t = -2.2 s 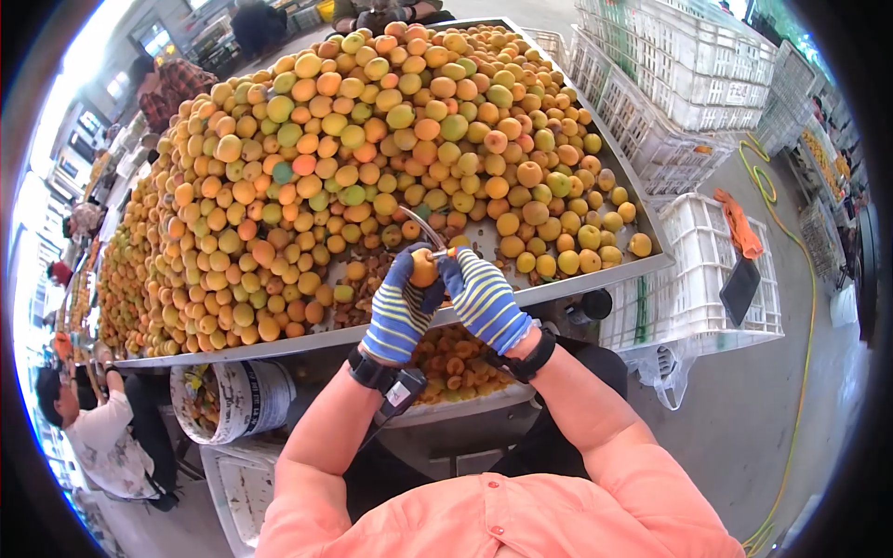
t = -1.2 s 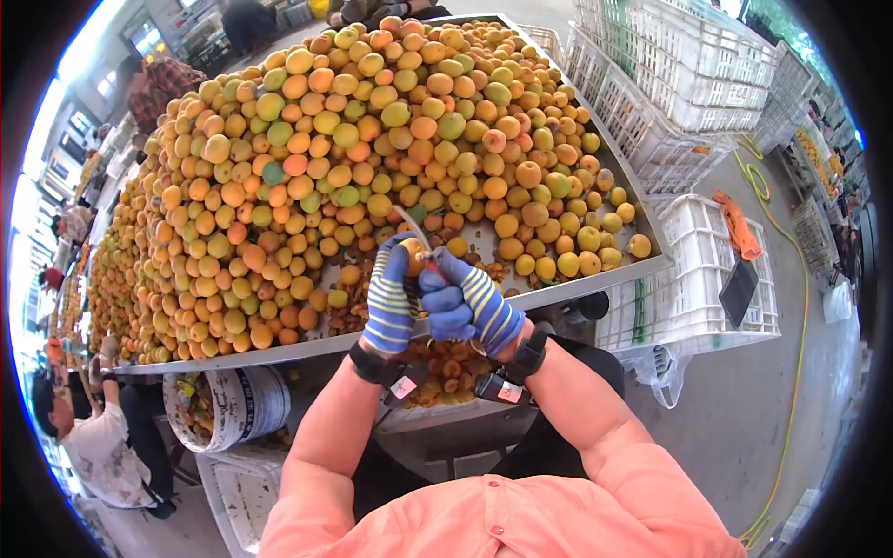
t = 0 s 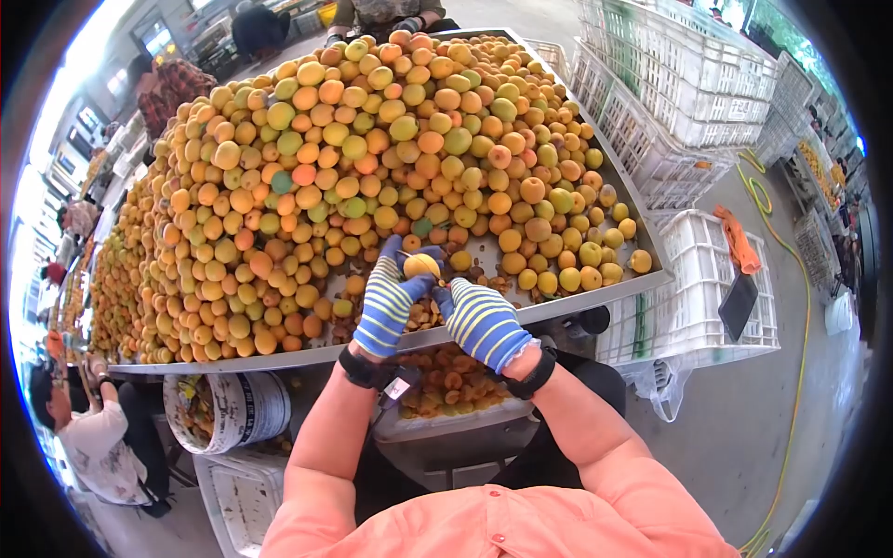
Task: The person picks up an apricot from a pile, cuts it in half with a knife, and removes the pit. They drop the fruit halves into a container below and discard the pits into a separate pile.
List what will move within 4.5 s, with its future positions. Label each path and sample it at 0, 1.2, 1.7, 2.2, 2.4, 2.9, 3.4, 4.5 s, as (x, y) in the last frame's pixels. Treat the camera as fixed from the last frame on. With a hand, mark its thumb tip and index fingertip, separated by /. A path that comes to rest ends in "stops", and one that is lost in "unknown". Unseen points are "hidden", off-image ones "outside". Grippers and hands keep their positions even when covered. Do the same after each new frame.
curved knife with red handle: (440, 283) (432, 285) (452, 274) (465, 248) (481, 240) (474, 247) (466, 251) (539, 251)
yellow-orange apricot: (420, 268) (413, 269) (392, 260) (442, 275) (447, 275) (445, 273) (440, 279) (466, 324)
left hand: (425, 269)/(416, 238) (421, 265)/(425, 253) (382, 254)/(408, 246) (448, 298)/(449, 256) (441, 292)/(435, 253) (445, 292)/(448, 274) (441, 365)/(452, 344) (448, 282)/(480, 305)
right hand: (438, 295)/(453, 294) (423, 301)/(426, 309) (440, 294)/(452, 294) (456, 266)/(455, 264) (477, 250)/(465, 269) (464, 256)/(452, 265) (449, 271)/(460, 280) (500, 239)/(494, 269)

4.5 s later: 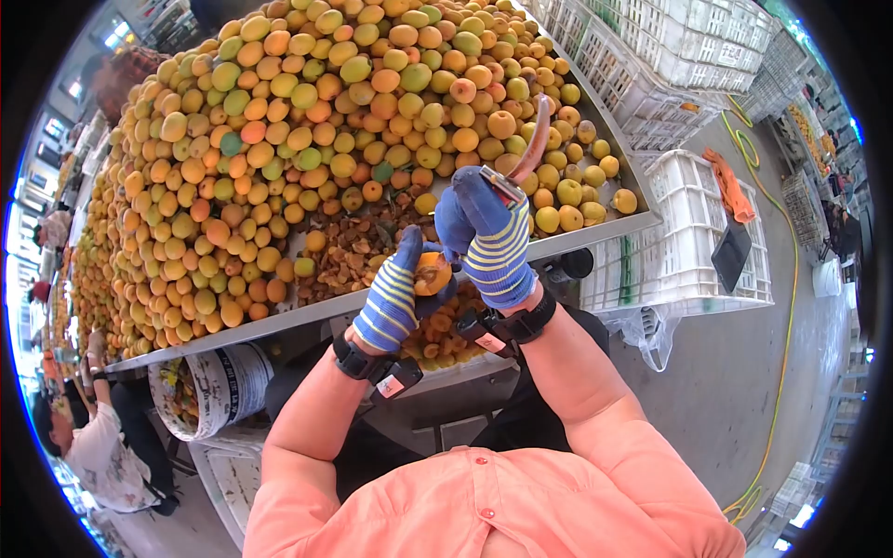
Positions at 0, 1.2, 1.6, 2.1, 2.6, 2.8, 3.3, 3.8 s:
curved knife with red handle: (505, 184) (490, 190) (503, 163) (403, 209) (493, 164) (529, 139) (550, 133) (438, 191)
yellow-orange apricot: (431, 273) (427, 278) (398, 248) (370, 222) (431, 331) hidden hidden hidden
left hand: (407, 228)/(445, 251) (401, 232)/(440, 248) (378, 215)/(408, 234) (385, 224)/(380, 203) (434, 334)/(428, 313) (452, 275)/(453, 260) (480, 212)/(482, 197) (380, 212)/(409, 197)
right hand: (456, 172)/(452, 207) (471, 168)/(478, 210) (478, 146)/(485, 192) (377, 244)/(404, 223) (470, 157)/(474, 174) (520, 137)/(510, 155) (544, 135)/(526, 150) (441, 198)/(430, 211)

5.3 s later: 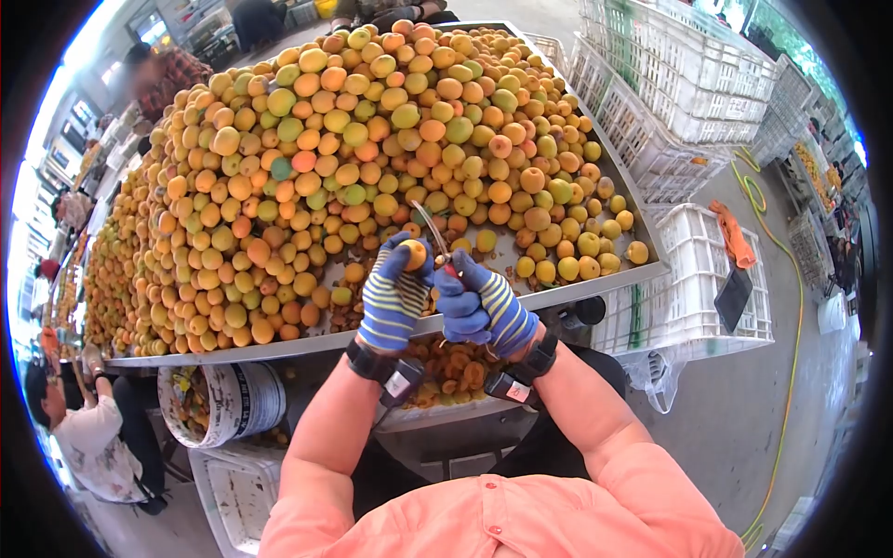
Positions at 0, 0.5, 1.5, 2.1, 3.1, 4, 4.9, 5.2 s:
curved knife with red handle: (444, 254) (438, 269) (445, 269) (436, 274) (476, 234) (511, 221) (500, 213) (433, 253)
small orange apricot: (412, 255) (410, 258) (424, 259) (422, 266) (424, 273) (469, 306) (431, 285) (422, 267)
left hand: (403, 252)/(411, 236) (398, 255)/(410, 238) (421, 251)/(435, 244) (424, 256)/(429, 247) (418, 267)/(436, 236) (443, 262)/(474, 285) (399, 244)/(436, 264) (405, 242)/(428, 254)
right hand: (463, 249)/(460, 288) (437, 280)/(436, 285) (444, 283)/(457, 278) (430, 296)/(436, 291) (457, 253)/(462, 251) (492, 211)/(479, 223) (480, 209)/(478, 238) (424, 272)/(442, 255)

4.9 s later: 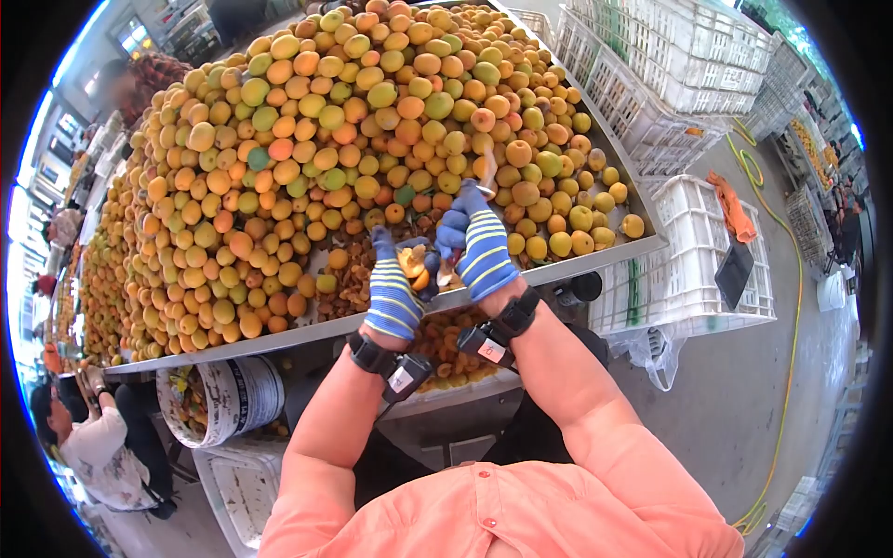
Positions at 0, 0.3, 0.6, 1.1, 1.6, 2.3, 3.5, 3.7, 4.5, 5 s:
curved knife with red handle: (483, 188) (414, 234) (472, 198) (618, 165) (566, 163) (429, 237) (400, 269) (409, 277) (420, 245) (415, 245)
small orange apricot: (414, 268) (405, 249) hidden hidden hidden hidden hidden hidden hidden hidden
deep orange apricot: hidden hidden hidden hidden (505, 206) (416, 259) (385, 265) (393, 271) (408, 249) (392, 245)
left hand: (378, 227)/(418, 245) (385, 224)/(410, 236) (457, 332)/(448, 320) (519, 215)/(528, 190) (511, 203)/(503, 185) (398, 245)/(419, 243) (364, 248)/(395, 253) (380, 249)/(401, 256) (387, 235)/(415, 232) (381, 237)/(397, 233)
right hand: (462, 185)/(461, 216) (405, 254)/(424, 236) (451, 205)/(474, 198) (618, 159)/(594, 173) (560, 165)/(541, 182) (430, 250)/(434, 255) (414, 289)/(415, 287) (417, 292)/(423, 294) (435, 261)/(439, 289) (417, 261)/(425, 266)

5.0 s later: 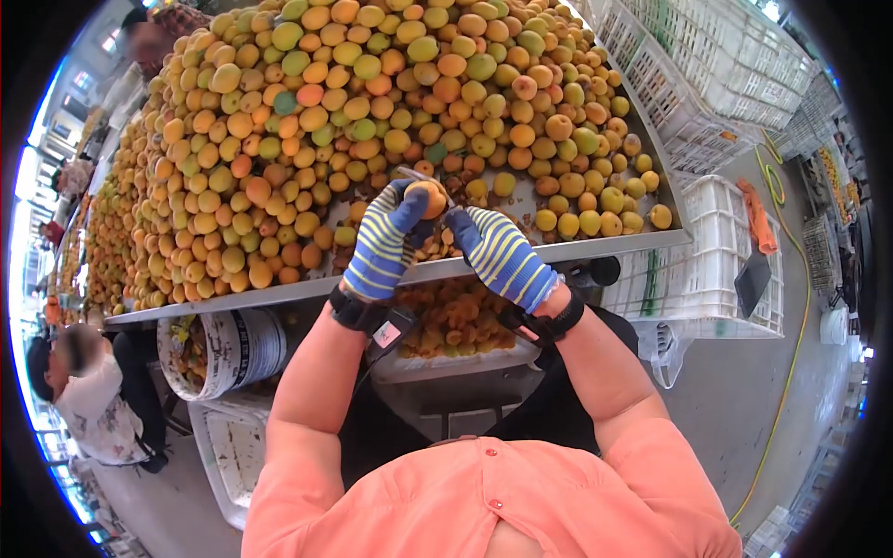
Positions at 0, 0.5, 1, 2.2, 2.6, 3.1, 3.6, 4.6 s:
curved knife with red handle: (449, 202) (448, 200) (451, 207) (447, 215) (475, 196) (497, 160) (535, 169) (539, 156)
deep orange apricot: (426, 199) (425, 192) (425, 192) (411, 191) (452, 205) (429, 226) (476, 255) (459, 230)
left hand: (416, 189)/(432, 189) (412, 184)/(438, 173) (405, 177)/(449, 174) (406, 192)/(429, 177) (438, 201)/(457, 187) (410, 194)/(436, 197) (454, 202)/(486, 228) (429, 183)/(467, 215)
right hand: (451, 219)/(456, 226) (448, 222)/(465, 226) (447, 223)/(460, 217) (449, 225)/(454, 251) (460, 202)/(473, 184) (471, 171)/(478, 184) (512, 154)/(491, 176) (533, 141)/(522, 180)

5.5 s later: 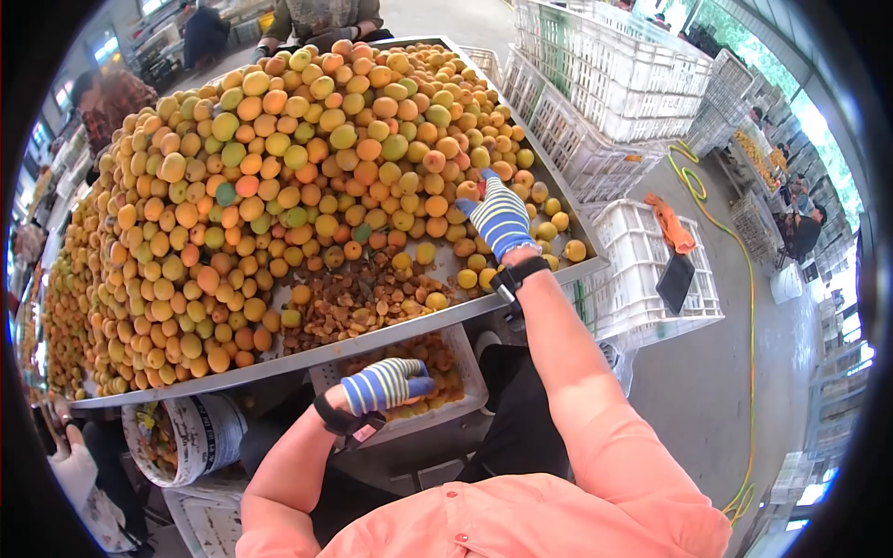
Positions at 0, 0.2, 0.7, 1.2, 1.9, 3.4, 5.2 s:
curved knife with red handle: (483, 183) (474, 184) (367, 270) (352, 280) (353, 288) (357, 301) (364, 295)
round orange apricot: (467, 191) (464, 190) (353, 289) (321, 301) (317, 312) (322, 294) (326, 286)
left hand: (432, 388)/(427, 388) (425, 375)/(413, 361) (342, 284)/(362, 269) (315, 292)/(332, 276) (321, 304)/(328, 283) (312, 281)/(331, 259) (344, 281)/(344, 267)
right hand: (460, 204)/(486, 175) (460, 203)/(478, 178) (364, 294)/(374, 270) (353, 297)/(352, 301) (351, 303)/(363, 305) (357, 319)/(377, 316) (365, 318)/(378, 310)

